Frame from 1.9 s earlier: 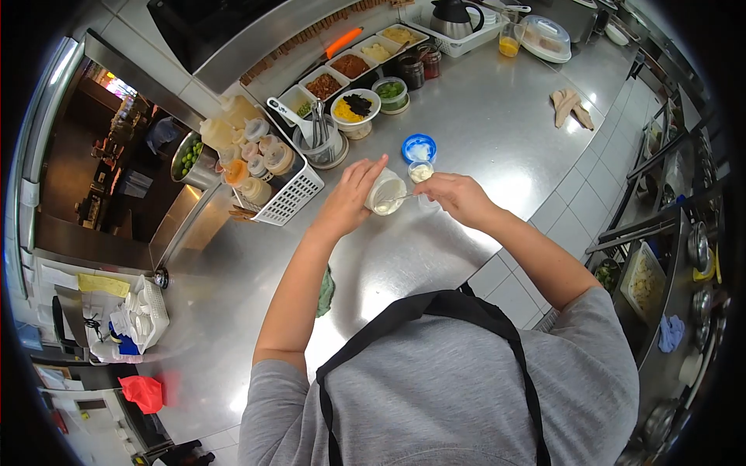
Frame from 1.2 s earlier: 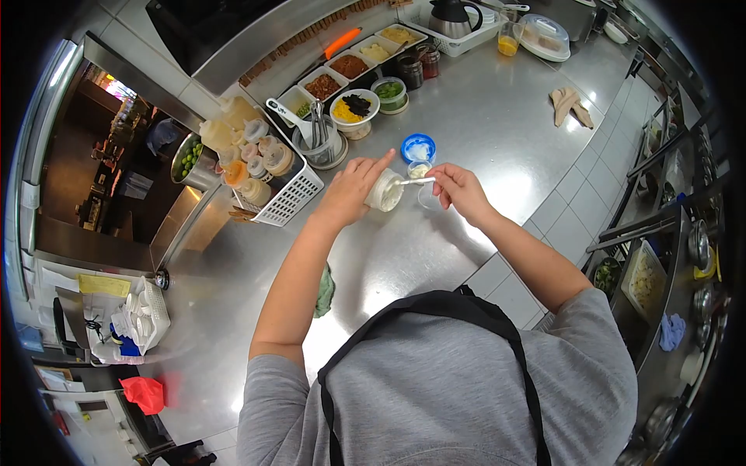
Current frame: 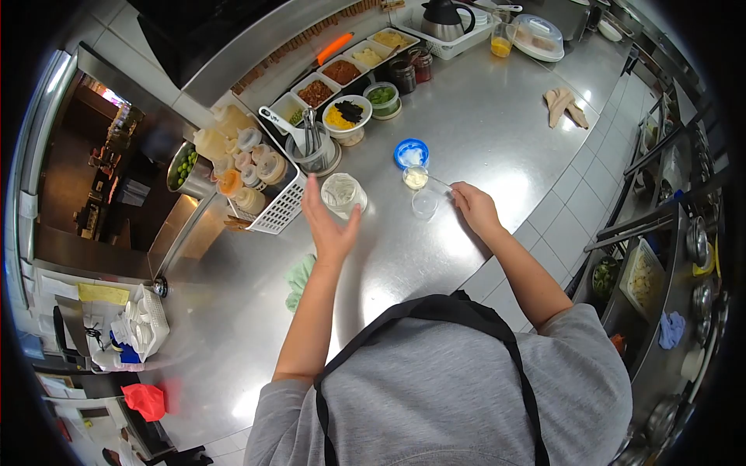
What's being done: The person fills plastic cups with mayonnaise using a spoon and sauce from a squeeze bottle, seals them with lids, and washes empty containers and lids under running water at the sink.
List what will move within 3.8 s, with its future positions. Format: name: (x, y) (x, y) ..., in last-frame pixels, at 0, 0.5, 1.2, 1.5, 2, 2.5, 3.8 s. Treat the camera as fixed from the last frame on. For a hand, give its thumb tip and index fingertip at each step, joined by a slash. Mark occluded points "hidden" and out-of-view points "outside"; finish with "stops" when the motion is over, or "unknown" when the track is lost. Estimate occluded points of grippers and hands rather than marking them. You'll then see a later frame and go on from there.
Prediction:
metal spoon: (435, 179) (437, 174) (439, 191) (432, 188) (396, 224) (428, 161) (428, 179)
small plastic mayonnaise cup: (415, 178) (416, 176) (411, 184) (402, 193) (358, 241) (350, 261) (363, 268)
clear plastic cup lid: (424, 205) (424, 205) (424, 205) (424, 205) (424, 205) (424, 205) (357, 270)
left hand: (349, 205)/(308, 178) (421, 194)/(395, 144) (420, 196)/(388, 153) (413, 206)/(372, 163) (375, 251)/(323, 217) (366, 271)/(317, 242) (364, 273)/(345, 258)
right hand: (455, 192)/(454, 188) (458, 190)/(460, 187) (458, 202)/(461, 201) (454, 205)/(457, 203) (417, 240)/(418, 237) (442, 169)/(442, 163) (347, 245)/(358, 253)

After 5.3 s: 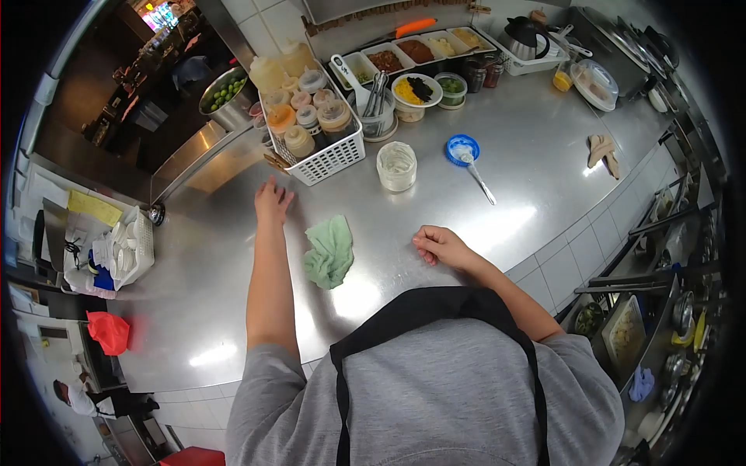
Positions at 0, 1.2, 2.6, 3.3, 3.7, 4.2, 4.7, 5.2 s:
green cloth: (329, 250) (356, 214) (344, 209) (346, 208) (347, 207) (334, 222) stops
small plastic sauce cup: hidden hidden hidden hidden (557, 43) (408, 216) (331, 274) (309, 279)
small plastic sauce cup: hidden hidden hidden hidden hidden (405, 199) (382, 215) (382, 215)
left hand: (270, 174)/(268, 179) (358, 222)/(355, 209) (386, 228)/(359, 211) unknown
right hand: (415, 239)/(420, 250) (502, 103)/(507, 86) (532, 5)/(529, 5) (526, 16)/(527, 9) (563, 52)/(555, 39) (421, 211)/(408, 190) (273, 113)/(261, 79) (283, 63)/(287, 31)

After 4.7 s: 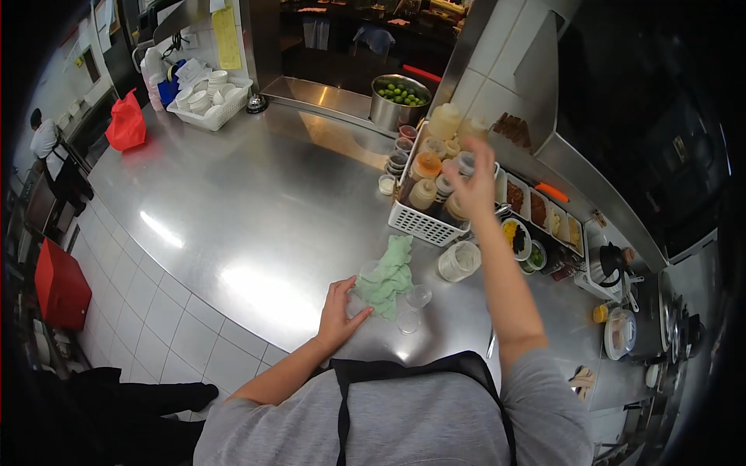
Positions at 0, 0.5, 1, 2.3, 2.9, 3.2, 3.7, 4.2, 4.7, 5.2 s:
small plastic sauce cup: (354, 303) (343, 294) (337, 264) (379, 291) (329, 247) stops
small plastic sauce cup: (417, 297) (417, 297) (417, 297) (417, 297) (417, 297) (417, 297) (409, 286) (403, 290) (402, 286) (389, 285)
clear plastic cup lid: (408, 322) (408, 322) (408, 322) (408, 322) (408, 322) (409, 323) (369, 261) stops
large squeeze bottle of brown sauce: (472, 132) (474, 128) (472, 109) (456, 300) (459, 315) (479, 326) (471, 315) (476, 303) (468, 302) (494, 122)
left hand: (370, 309)/(354, 276) (349, 299)/(340, 266) (336, 274)/(323, 236) (382, 306)/(380, 265) (341, 267)/(327, 227) (412, 313)/(426, 269) (401, 267)/(419, 273) (391, 273)/(409, 277) (388, 270)/(409, 275) (372, 269)/(393, 268)
right hand: (445, 168)/(465, 138) (464, 129)/(489, 112) (469, 104)/(492, 87) (445, 319)/(440, 284) (447, 327)/(452, 292) (466, 337)/(475, 307) (463, 335)/(465, 296) (468, 321)/(465, 285) (463, 319)/(462, 285) (474, 137)/(509, 110)

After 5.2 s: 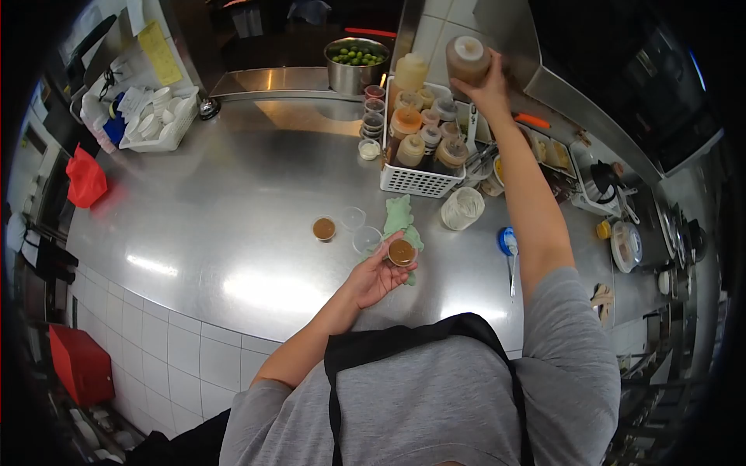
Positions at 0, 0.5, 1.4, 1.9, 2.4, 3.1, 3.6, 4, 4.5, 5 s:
small plastic sauce cup: (324, 230) (324, 230) (324, 230) (324, 230) (324, 230) (324, 230) (324, 230) (324, 230) (323, 229) (356, 242)
small plastic sauce cup: (401, 252) (400, 254) (400, 249) (395, 250) (388, 248) (391, 257) (399, 269) (385, 236) (283, 205) (283, 205)
clear plastic cup lid: (367, 240) (367, 240) (401, 247) (395, 248) (388, 246) (391, 255) (399, 267) (385, 233) (283, 203) (283, 203)
clear plastic cup lid: (352, 218) (352, 218) (352, 218) (352, 218) (352, 218) (352, 218) (352, 218) (352, 218) (352, 218) (357, 240)
large squeeze bottle of brown sauce: (469, 63) (443, 80) stops
left hand: (382, 241)/(402, 233) (384, 241)/(405, 235) (383, 240)/(404, 243) (378, 241)/(394, 239) (372, 240)/(387, 234) (386, 248)/(394, 245) (402, 262)/(398, 262) (381, 228)/(373, 226) (331, 235)/(314, 195) (359, 256)/(345, 201)
right hand: (452, 82)/(482, 49) (379, 142)/(380, 121) (405, 237)/(405, 234) (402, 235)/(401, 228) (400, 252)/(401, 240) (402, 261)/(404, 254) (395, 230)/(398, 253) (390, 207)/(389, 223) (379, 240)/(376, 239) (365, 229)/(356, 231)

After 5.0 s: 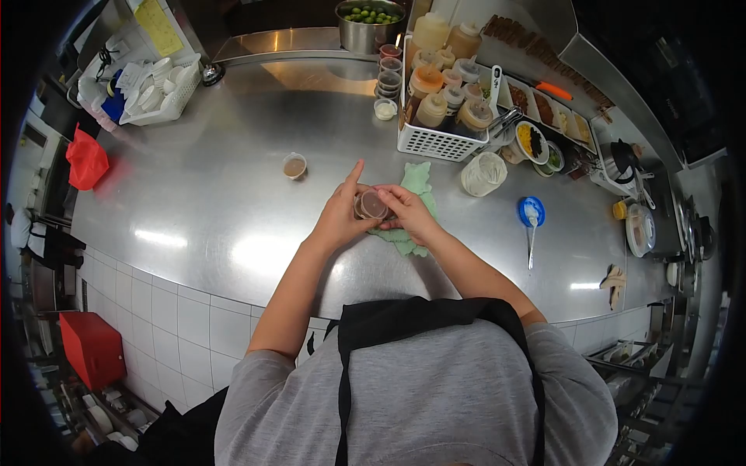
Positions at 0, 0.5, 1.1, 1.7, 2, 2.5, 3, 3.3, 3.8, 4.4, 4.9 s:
mayonnaise jar: (483, 174) (483, 174) (483, 174) (483, 174) (483, 174) (483, 174) (483, 174) (483, 174) (483, 174) (482, 173) (583, 299)
metal spoon: (532, 239) (532, 239) (532, 239) (532, 239) (532, 239) (532, 239) (532, 239) (533, 234) (555, 222) (554, 230) (571, 388)
blue jar lid: (530, 211) (530, 211) (530, 211) (530, 211) (530, 211) (530, 211) (530, 211) (530, 211) (530, 211) (538, 239) (561, 384)
small plastic mayonnaise cup: (385, 110) (385, 110) (385, 110) (367, 120) (322, 149) (364, 127) (393, 94) hidden hidden hidden hidden
clear plastic cup lid: (385, 107) (385, 107) (385, 107) (367, 117) (322, 145) (365, 125) (394, 93) hidden hidden hidden hidden
small plastic sauce cup: (372, 206) (379, 212) (306, 163) (300, 173) (313, 169) (359, 136) hidden hidden hidden hidden hidden
small plastic sauce cup: (294, 168) (294, 168) (297, 174) (300, 181) (312, 176) (357, 141) hidden hidden hidden hidden hidden
clear plastic cup lid: (373, 204) (379, 209) (307, 159) (300, 171) (313, 166) hidden hidden hidden hidden hidden hidden
left hand: (376, 221)/(361, 161) (376, 206)/(363, 189) (305, 155)/(300, 154) (315, 179)/(290, 147) (331, 181)/(297, 147) (369, 146)/(357, 115) (373, 163)/(359, 135) (362, 200)/(356, 177) (371, 197)/(364, 177) (496, 195)/(481, 157) (580, 318)/(592, 288)
right hand: (383, 192)/(372, 193) (375, 178)/(375, 197) (387, 190)/(385, 194) (367, 134)/(363, 128) (335, 160)/(330, 156) (377, 231)/(372, 210) (478, 223)/(487, 213) (532, 253)/(543, 253) (557, 242)/(557, 244) (550, 250)/(552, 253) (562, 394)/(559, 396)

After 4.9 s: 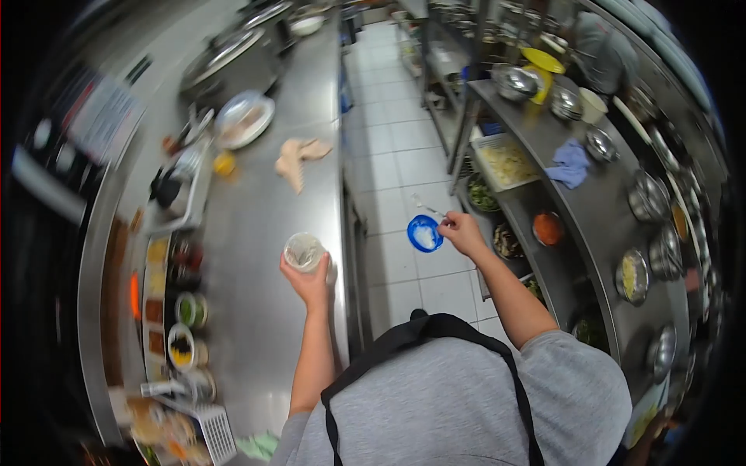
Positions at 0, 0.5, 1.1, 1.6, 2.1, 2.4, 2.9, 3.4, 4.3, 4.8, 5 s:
mayonnaise jar: (304, 253) (320, 158) (363, 53) (346, 24) (357, 1) outside outside outside outside stops
metal spoon: (431, 210) (407, 111) (423, 55) (381, 10) outside outside outside outside outside stops
blue jar lid: (425, 233) (405, 125) (418, 63) (379, 15) outside outside outside outside outside stops
left hand: (325, 256)/(285, 251) (340, 160)/(311, 150) (371, 55)/(353, 43) (354, 24)/(339, 18) (360, 1)/outside outside outside outside outside stops
right hand: (439, 229)/(444, 229) (418, 118)/(423, 119) (425, 59)/(430, 61) (384, 13)/(386, 14) outside outside outside outside outside outside outside

